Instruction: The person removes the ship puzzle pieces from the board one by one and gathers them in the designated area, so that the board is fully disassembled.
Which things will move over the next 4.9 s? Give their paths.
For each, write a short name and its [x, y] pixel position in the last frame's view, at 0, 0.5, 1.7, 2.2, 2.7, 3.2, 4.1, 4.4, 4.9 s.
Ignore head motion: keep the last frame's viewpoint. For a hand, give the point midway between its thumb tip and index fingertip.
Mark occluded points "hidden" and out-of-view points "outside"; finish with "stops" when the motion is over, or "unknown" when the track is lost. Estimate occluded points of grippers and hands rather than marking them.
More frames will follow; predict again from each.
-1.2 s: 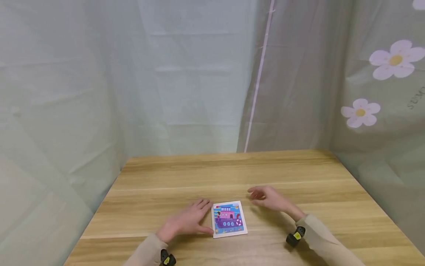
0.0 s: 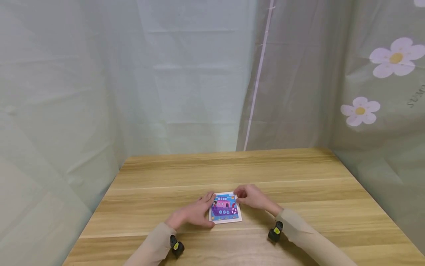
ship puzzle board: [224, 208] [222, 200] stops
blue sky puzzle piece: [231, 197] [231, 197] [228, 186] [228, 187] [231, 186] [240, 182] [246, 182] stops
left hand: [208, 211] [206, 203] [214, 200] [214, 200] unknown
right hand: [227, 199] [223, 195] [220, 192] [221, 191] [224, 185] [232, 180] stops

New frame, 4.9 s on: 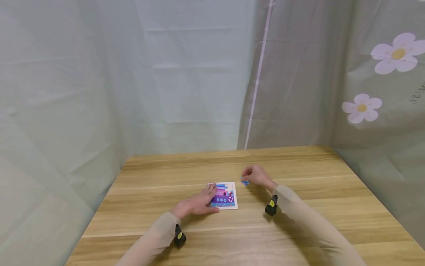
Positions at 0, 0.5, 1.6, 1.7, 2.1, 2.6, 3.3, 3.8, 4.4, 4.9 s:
puzzle piece with cabin windows: [221, 188] [221, 188] [221, 188] [221, 188] [221, 188] [221, 186] [220, 186] [223, 185] [232, 179] [238, 177]
right hand: [236, 178] [227, 179] [219, 188] [219, 188] [218, 189] [218, 189] [216, 187] [218, 183] [228, 179] [235, 176]

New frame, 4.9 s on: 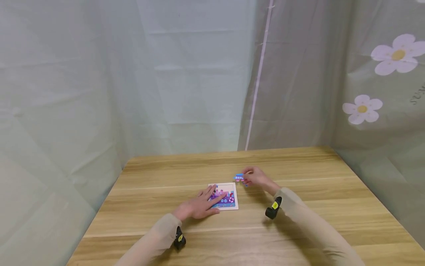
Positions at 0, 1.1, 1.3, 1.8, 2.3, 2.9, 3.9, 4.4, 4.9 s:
puzzle piece with cabin windows: [239, 177] [254, 178] [255, 178] stops
right hand: [236, 177] [250, 177] [251, 177] [251, 179] [251, 180] [253, 176] [235, 176] [226, 181] [219, 184]

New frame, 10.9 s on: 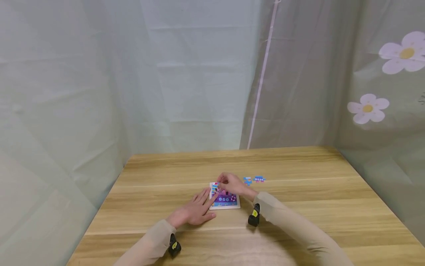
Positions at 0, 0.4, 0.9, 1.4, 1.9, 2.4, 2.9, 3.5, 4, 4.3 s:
puzzle piece with red corner: [215, 187] [215, 187] [219, 185] [226, 185] [234, 184] [238, 185] [241, 185] [249, 182] [257, 178] [259, 177]
right hand: [211, 184] [211, 185] [214, 183] [221, 182] [229, 181] [233, 182] [236, 183] [244, 179] [252, 175] [255, 175]

